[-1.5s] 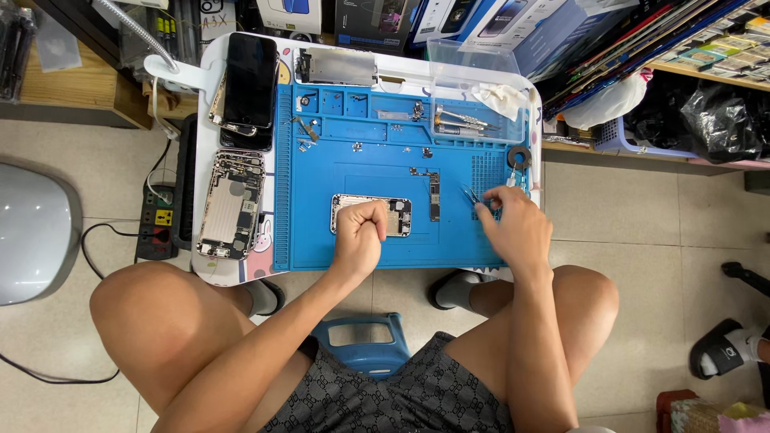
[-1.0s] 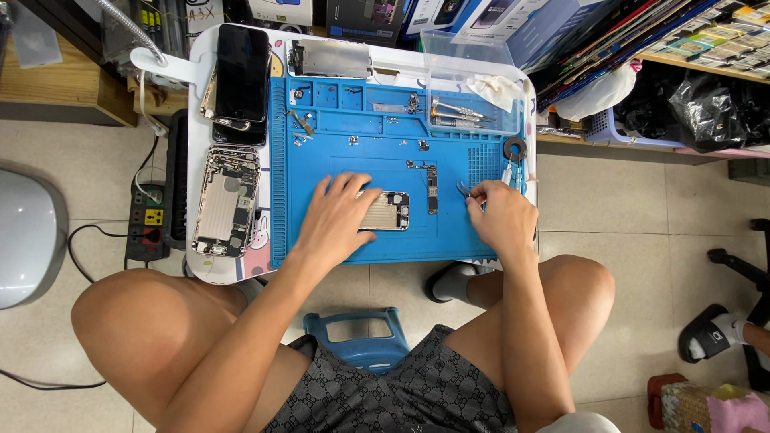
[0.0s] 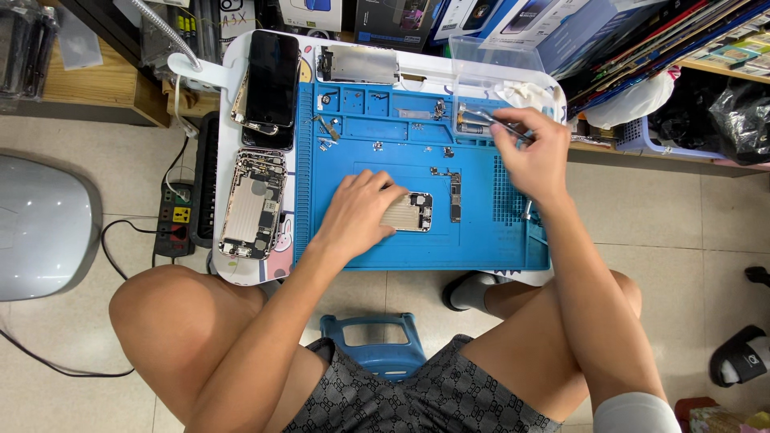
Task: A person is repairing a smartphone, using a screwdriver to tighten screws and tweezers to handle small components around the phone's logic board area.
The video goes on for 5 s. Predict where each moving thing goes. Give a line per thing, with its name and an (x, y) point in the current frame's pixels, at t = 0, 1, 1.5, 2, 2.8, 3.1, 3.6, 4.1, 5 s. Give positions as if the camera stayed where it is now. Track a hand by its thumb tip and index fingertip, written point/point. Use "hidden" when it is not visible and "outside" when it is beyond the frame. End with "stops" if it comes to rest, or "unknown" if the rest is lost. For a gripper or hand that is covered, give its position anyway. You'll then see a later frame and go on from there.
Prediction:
curved metal tweezers: (505, 126) (441, 135) (447, 144) (454, 216) (454, 228) (452, 228) (455, 227) (451, 232) (450, 233)
left hand: (389, 233)/(400, 198) (389, 230)/(399, 201) (390, 229)/(395, 206) (390, 229)/(387, 225) (398, 231)/(402, 222) (403, 229)/(402, 226) (403, 226)/(403, 226) (401, 227)/(401, 227) (399, 229)/(410, 205)
right hand: (495, 127)/(493, 115) (444, 134)/(437, 131) (448, 143)/(441, 139) (441, 212)/(436, 210) (441, 228)/(436, 228) (440, 227)/(436, 226) (442, 227)/(437, 224) (443, 231)/(439, 229) (444, 229)/(440, 234)

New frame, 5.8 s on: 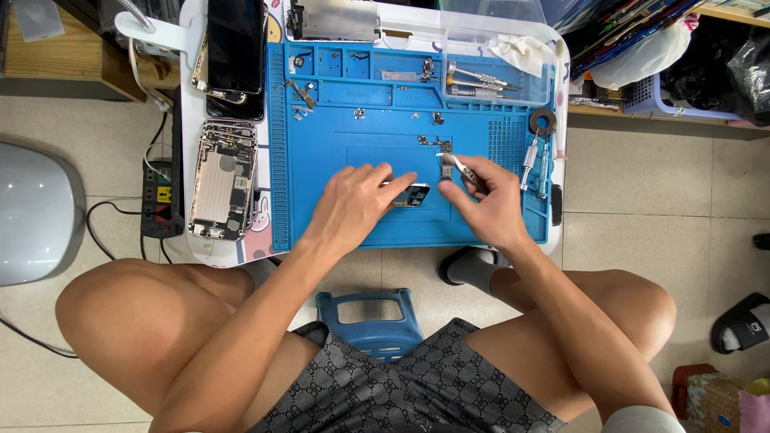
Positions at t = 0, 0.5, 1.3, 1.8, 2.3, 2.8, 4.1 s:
open silver phone housing under repair: (392, 194) (399, 175) (391, 171) stops
curved metal tweezers: (463, 171) (437, 174) (507, 126) (503, 101) (487, 91) (463, 98) (464, 98)
left hand: (386, 199)/(409, 179) (383, 176)/(413, 165) (404, 185)/(409, 158) (411, 159)/(408, 155) (408, 165)/(409, 158) (402, 166)/(410, 156) (395, 168)/(408, 158)
right hand: (442, 182)/(445, 162) (424, 176)/(421, 169) (519, 131)/(504, 119) (485, 105)/(480, 94) (469, 90)/(468, 93) (448, 90)/(449, 91) (452, 90)/(451, 90)

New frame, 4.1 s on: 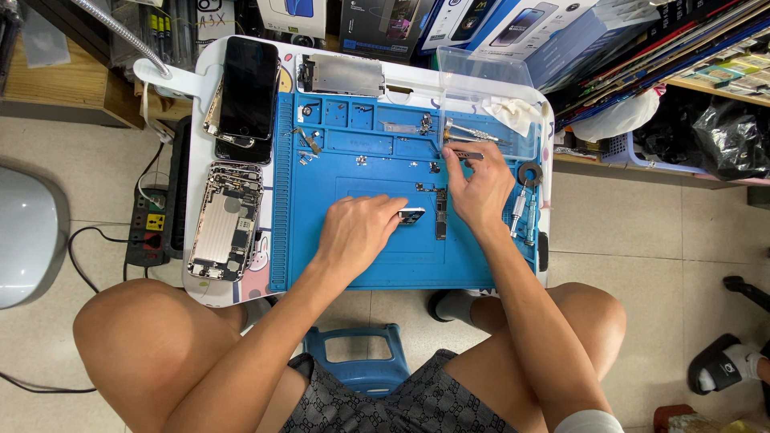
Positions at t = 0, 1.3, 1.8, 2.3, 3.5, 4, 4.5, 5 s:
curved metal tweezers: (461, 154) (454, 196) (477, 189) (502, 207) (464, 183) (464, 192) (458, 165) (458, 165)
light blue precision screwdriver: (532, 218) (532, 218) (532, 218) (532, 218) (532, 218) (532, 218) (535, 224) (552, 213)
left hand: (394, 215)/(407, 206) (396, 196)/(403, 199) (394, 195)/(403, 201) (398, 198)/(401, 200) stops
right hand: (450, 146)/(449, 146) (432, 193)/(423, 194) (456, 184)/(447, 185) (487, 194)/(482, 186) (456, 202)/(455, 184) (467, 195)/(464, 182) (535, 208)/(542, 220) (541, 212)/(550, 215)

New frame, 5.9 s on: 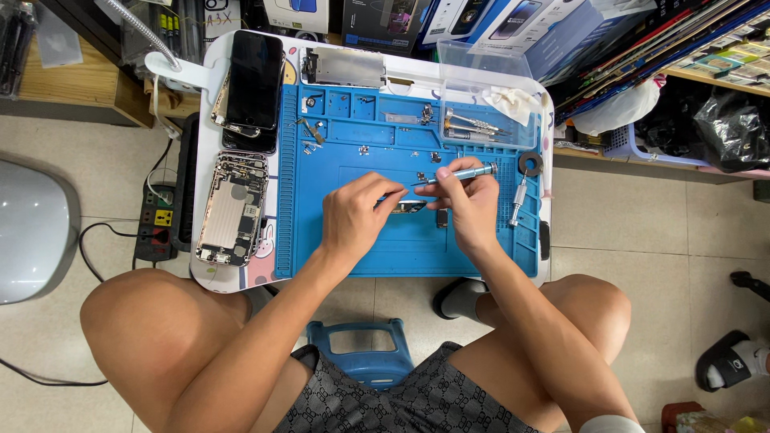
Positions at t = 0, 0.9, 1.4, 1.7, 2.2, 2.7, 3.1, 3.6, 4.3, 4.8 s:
light blue precision screwdriver: (457, 176) (448, 177) (447, 177) (447, 177) (449, 174) (482, 163) (491, 168) (500, 171) stops
left hand: (398, 188)/(402, 190) (397, 188)/(401, 189) (397, 187)/(401, 190) (398, 187)/(402, 188) (400, 190)/(402, 178) (400, 211)/(404, 195) (393, 208)/(397, 199) (394, 220)/(398, 196) stops
right hand: (442, 170)/(444, 175) (429, 172)/(434, 177) (429, 173)/(434, 177) (428, 174)/(432, 178) (433, 169)/(437, 174) (493, 154)/(473, 161) (496, 155)/(483, 165) (505, 156)/(491, 170) (500, 163)/(508, 163) (497, 164)/(514, 160)

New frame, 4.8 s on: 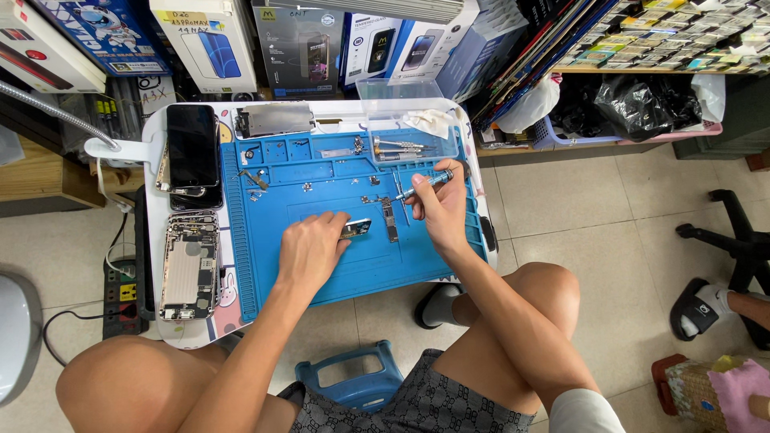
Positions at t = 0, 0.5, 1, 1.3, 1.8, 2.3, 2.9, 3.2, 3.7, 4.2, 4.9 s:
light blue precision screwdriver: (425, 185) (416, 189) (396, 203) (378, 221) (366, 226) (365, 227) (364, 227) (365, 227) (362, 228) (361, 227) (351, 222)
left hand: (346, 242)/(343, 221) (346, 243)/(343, 224) (341, 241)/(342, 225) (340, 238)/(341, 225) (337, 233)/(339, 227) (328, 225)/(329, 245) (325, 226)/(331, 244) (326, 228)/(334, 239) (328, 227)/(334, 237) stops
right hand: (419, 176)/(434, 169) (412, 181)/(426, 173) (387, 197)/(404, 189) (368, 217)/(382, 210) (358, 226)/(367, 220) (357, 228)/(367, 223) (355, 226)/(365, 223) (354, 225)/(363, 222) (353, 225)/(361, 223) (352, 224)/(359, 223) (348, 215)/(344, 212)

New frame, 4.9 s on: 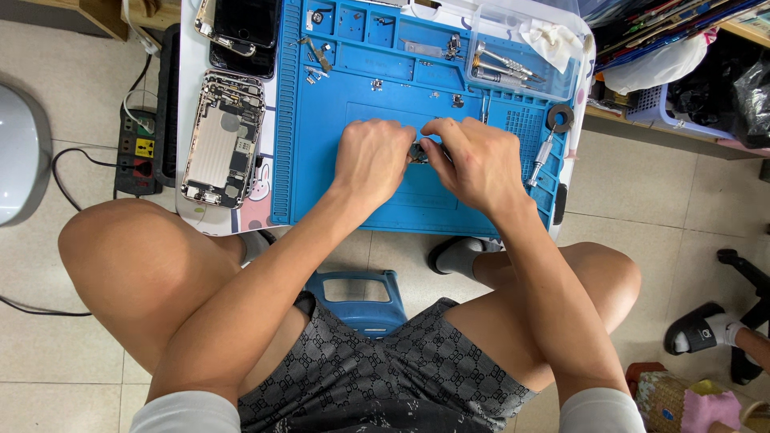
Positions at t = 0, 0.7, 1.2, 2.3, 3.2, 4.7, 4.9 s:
light blue precision screwdriver: (433, 147) (433, 143) (429, 137) (429, 136) (427, 134) (474, 147) (518, 149)
left hand: (396, 146)/(395, 158) (403, 151)/(400, 147) (401, 155)/(401, 146) (399, 155)/(400, 146) (399, 156)/(401, 146) (401, 154)/(408, 138) (403, 154)/(412, 138)
right hand: (432, 137)/(429, 131) (427, 135)/(425, 131) (428, 126)/(425, 127) (426, 126)/(427, 126) (428, 128)/(427, 126) (475, 135)/(480, 127) (516, 135)/(527, 128)

